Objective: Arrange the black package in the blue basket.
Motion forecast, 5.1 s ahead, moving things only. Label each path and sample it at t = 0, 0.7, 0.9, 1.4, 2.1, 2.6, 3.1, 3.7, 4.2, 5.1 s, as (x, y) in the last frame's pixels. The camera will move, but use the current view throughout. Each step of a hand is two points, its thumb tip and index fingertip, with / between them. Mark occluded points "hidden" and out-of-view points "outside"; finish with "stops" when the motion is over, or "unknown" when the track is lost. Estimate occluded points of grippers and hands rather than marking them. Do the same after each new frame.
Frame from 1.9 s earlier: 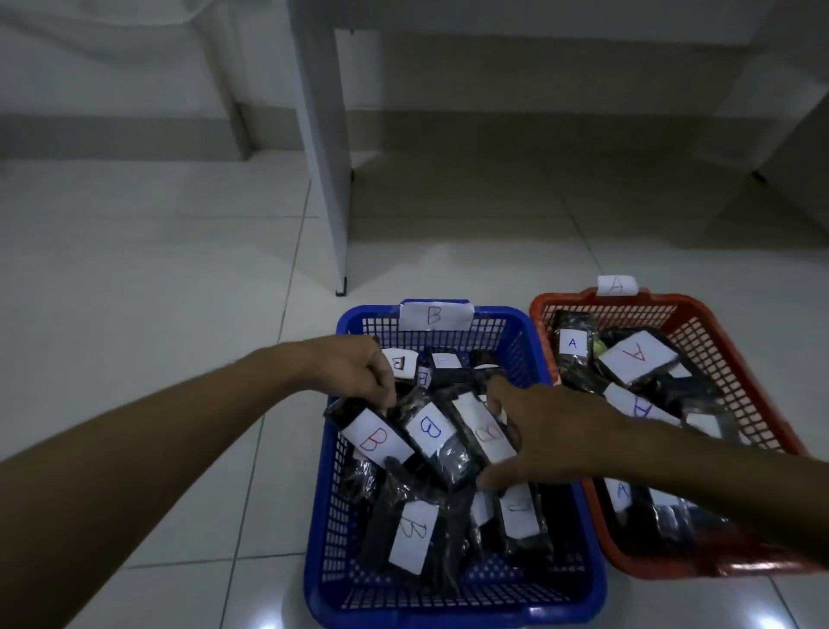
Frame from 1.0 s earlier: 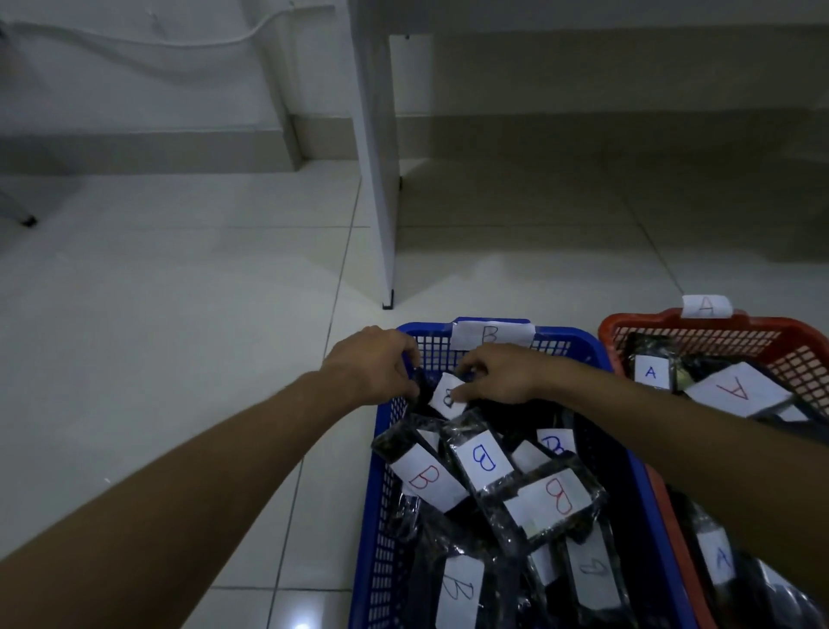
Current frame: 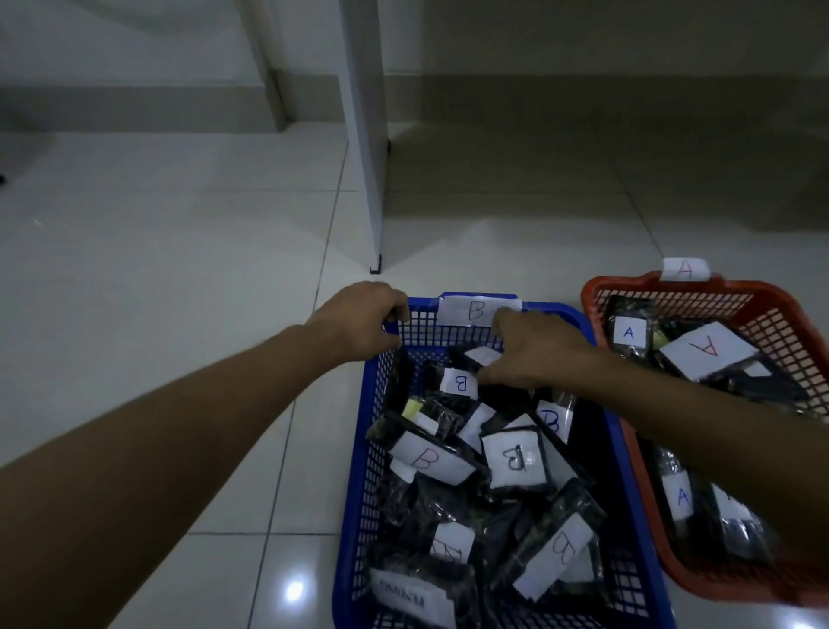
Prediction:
black package with wide red B label: (431, 458) (413, 461) (430, 456) (421, 435) stops
small black package with faint B label: hidden (401, 363) (401, 363) (401, 363) (402, 354) (402, 347) (406, 348) (410, 345) (413, 349) (409, 366)
left hand: (399, 339)/(401, 315) (380, 360)/(375, 369) (380, 348)/(376, 357) (373, 332)/(377, 355) (372, 334)/(377, 357) (374, 333)/(376, 357) (373, 349)/(381, 377) (371, 358)/(386, 383) (373, 361)/(383, 389) (379, 362)/(384, 384)
right hand: (471, 377)/(491, 336) (412, 454)/(416, 416) (424, 440)/(410, 421) (428, 367)/(437, 346) (397, 340)/(400, 319) (406, 326)/(410, 309) (418, 327)/(434, 348) (410, 346)/(417, 360) (416, 347)/(423, 372) (429, 405)/(430, 361)

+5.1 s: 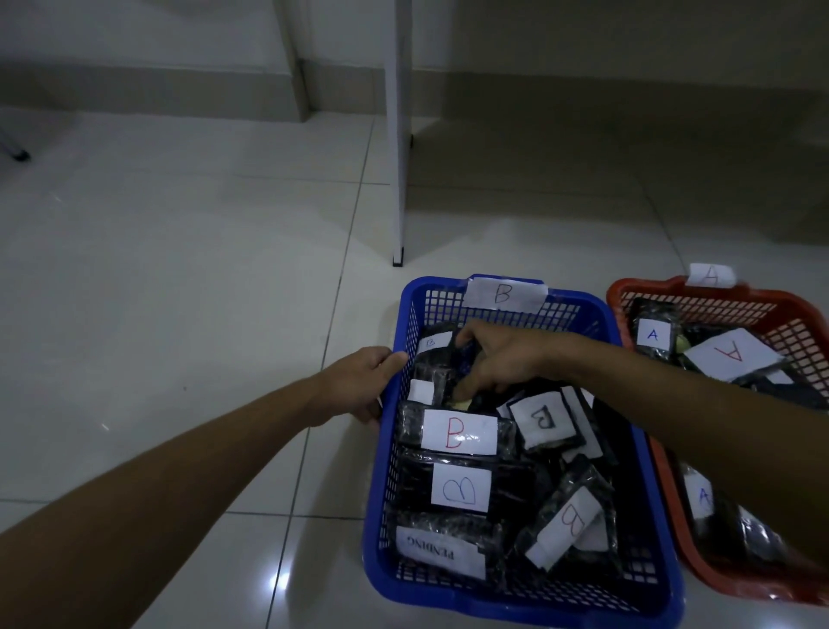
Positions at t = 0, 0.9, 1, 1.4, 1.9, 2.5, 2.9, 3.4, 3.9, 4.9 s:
small black package with yellow B label: (460, 401) (442, 323) (440, 322) (435, 319) (443, 317) stops
black package with bold blue B label: hidden hidden hidden hidden hidden hidden (563, 354) (525, 308) (504, 320) (515, 319)
left hand: (407, 351)/(410, 373) (409, 350)/(410, 364) (408, 349)/(412, 362) (406, 346)/(410, 360) (405, 346)/(406, 353) (416, 324)/(398, 330) stops
right hand: (456, 396)/(456, 353) (446, 343)/(451, 342) (445, 349)/(447, 340) (446, 343)/(447, 311) (509, 354)/(503, 329) (547, 350)/(559, 340) (542, 363)/(552, 354) (537, 278)/(551, 284) (516, 326)/(546, 334) (561, 376)/(532, 354)

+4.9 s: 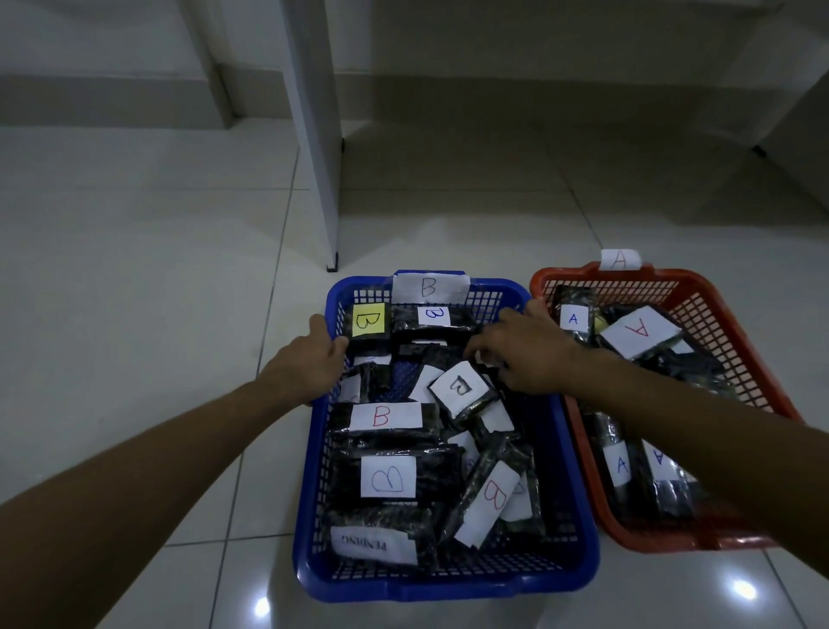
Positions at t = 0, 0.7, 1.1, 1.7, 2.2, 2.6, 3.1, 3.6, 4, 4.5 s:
small square black package with bold black B label: (460, 388) (460, 388) (492, 358) (496, 328) (488, 329) (484, 331) (488, 324) stops
glossy black package with white B label: (426, 383) (426, 383) (435, 386) (420, 360) (415, 341) (416, 331) (425, 323) (386, 305) (384, 308) (410, 337)
left hand: (345, 335)/(329, 338) (359, 333)/(330, 311) (445, 387)/(422, 365) (422, 360)/(415, 354) (415, 340)/(405, 298) (414, 334)/(405, 310) (420, 310)/(432, 299) (335, 307)/(336, 313) (337, 308)/(338, 301) (334, 308)/(336, 303)
right hand: (491, 367)/(463, 348) (469, 371)/(464, 367) (499, 374)/(494, 356) (508, 353)/(510, 309) (512, 353)/(497, 307) (507, 348)/(502, 325) (455, 342)/(446, 291) (414, 324)/(402, 289) (414, 329)/(401, 291) (459, 344)/(448, 326)

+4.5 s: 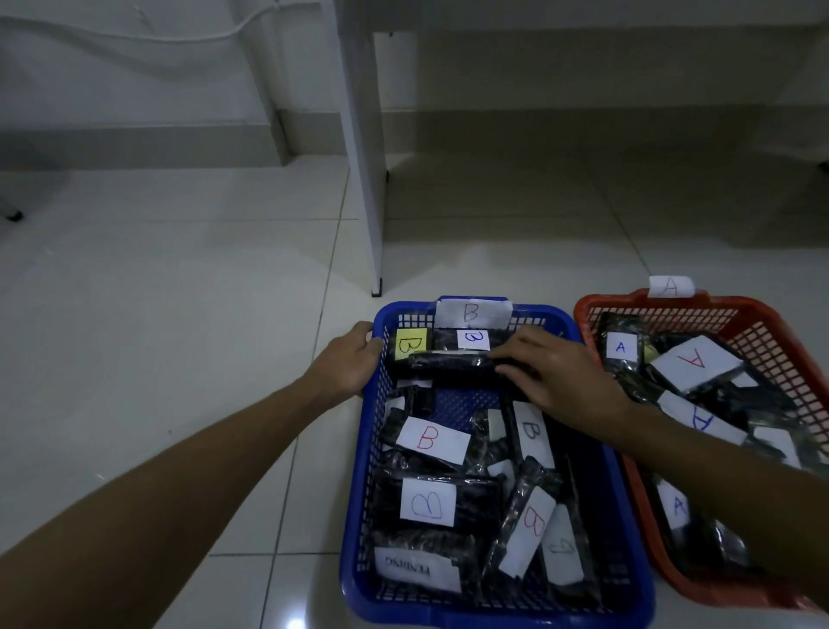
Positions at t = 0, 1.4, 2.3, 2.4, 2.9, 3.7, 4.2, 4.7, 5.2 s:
black package with wide red B label: (433, 441) (432, 438) (397, 421) (397, 421) (397, 421) (463, 367) (464, 363) (482, 352) (482, 352)
wide black package with thin blue B label: (427, 502) (427, 502) (427, 502) (427, 502) (427, 502) (427, 502) (427, 502) (427, 502) (430, 455)
glossy black package with white B label: (453, 363) (435, 396) (458, 394) (458, 396) (456, 394) stops
left hand: (380, 333)/(382, 328) (383, 371)/(372, 360) (383, 376)/(378, 391) (383, 375)/(378, 390) (376, 388)/(383, 413) (388, 377)/(376, 390) (398, 387)/(385, 377) (394, 374)/(377, 377) (382, 368)/(374, 376)
right hand: (502, 371)/(491, 353) (430, 433)/(451, 410) (478, 393)/(466, 366) (477, 391)/(466, 367) (428, 417)/(417, 396) (491, 385)/(496, 377) (480, 402)/(480, 383) (466, 428)/(469, 408) (443, 454)/(443, 437)

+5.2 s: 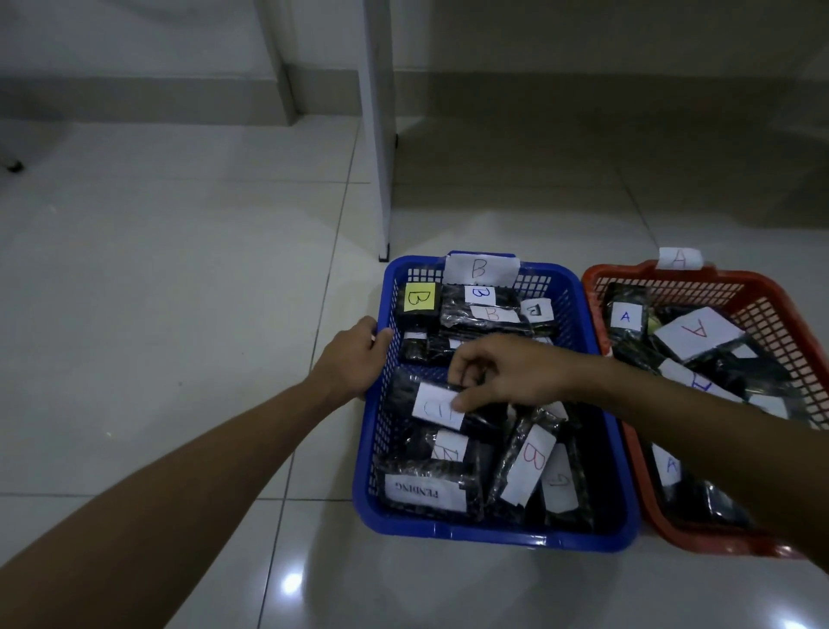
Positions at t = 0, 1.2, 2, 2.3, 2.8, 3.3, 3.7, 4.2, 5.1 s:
wide black package with thin blue B label: (439, 406) (547, 315) hidden hidden (542, 320) stops
black pouch with black B label: (448, 447) (448, 447) (448, 447) (448, 447) (448, 447) (448, 447) (448, 447) (451, 442) (489, 296)
flat black package with long black B label: (553, 411) (553, 411) (478, 308) (459, 291) (410, 308) (407, 355) (417, 366) stops
left hand: (392, 325)/(383, 334) (396, 326)/(393, 309) (390, 322)/(398, 303) (390, 316)/(398, 291) (387, 315)/(393, 286) (387, 316)/(390, 288) (386, 318)/(389, 289) (388, 319)/(391, 292) (397, 328)/(403, 281)
right hand: (451, 406)/(451, 392) (542, 351)/(544, 316) (477, 290)/(485, 270) (467, 276)/(476, 262) (420, 302)/(427, 260) (410, 346)/(418, 312) (429, 351)/(426, 319) (443, 444)/(452, 411) (507, 282)/(535, 289)

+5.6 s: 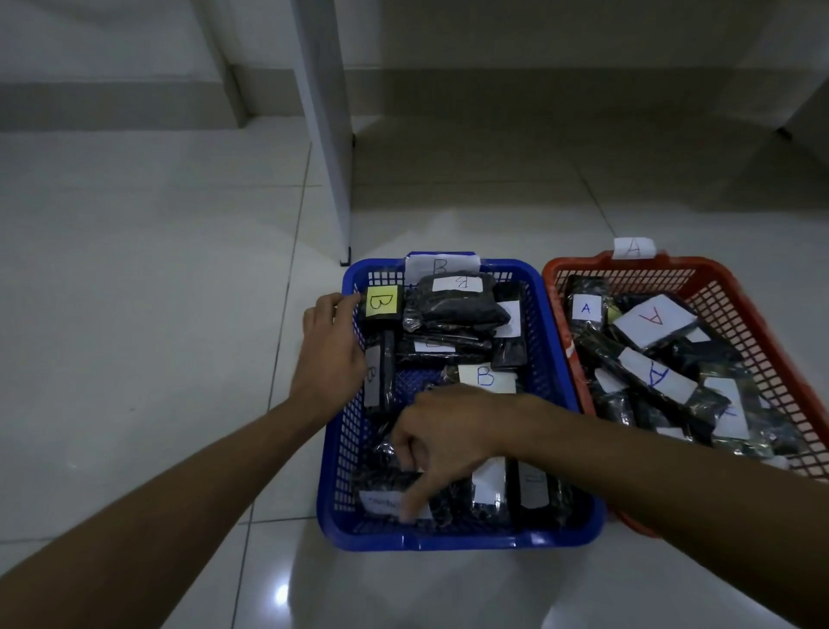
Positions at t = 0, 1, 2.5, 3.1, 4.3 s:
black package with blue B and PENDING labels: (396, 502) (375, 308) stops
left hand: (350, 342)/(358, 292) (331, 310)/(340, 302) (341, 324)/(341, 297) (340, 326)/(338, 296) (344, 331)/(340, 294)
right hand: (400, 514)/(414, 466) (382, 351)/(370, 312) (388, 382)/(396, 364) (392, 383)/(393, 350) (402, 489)/(371, 404)

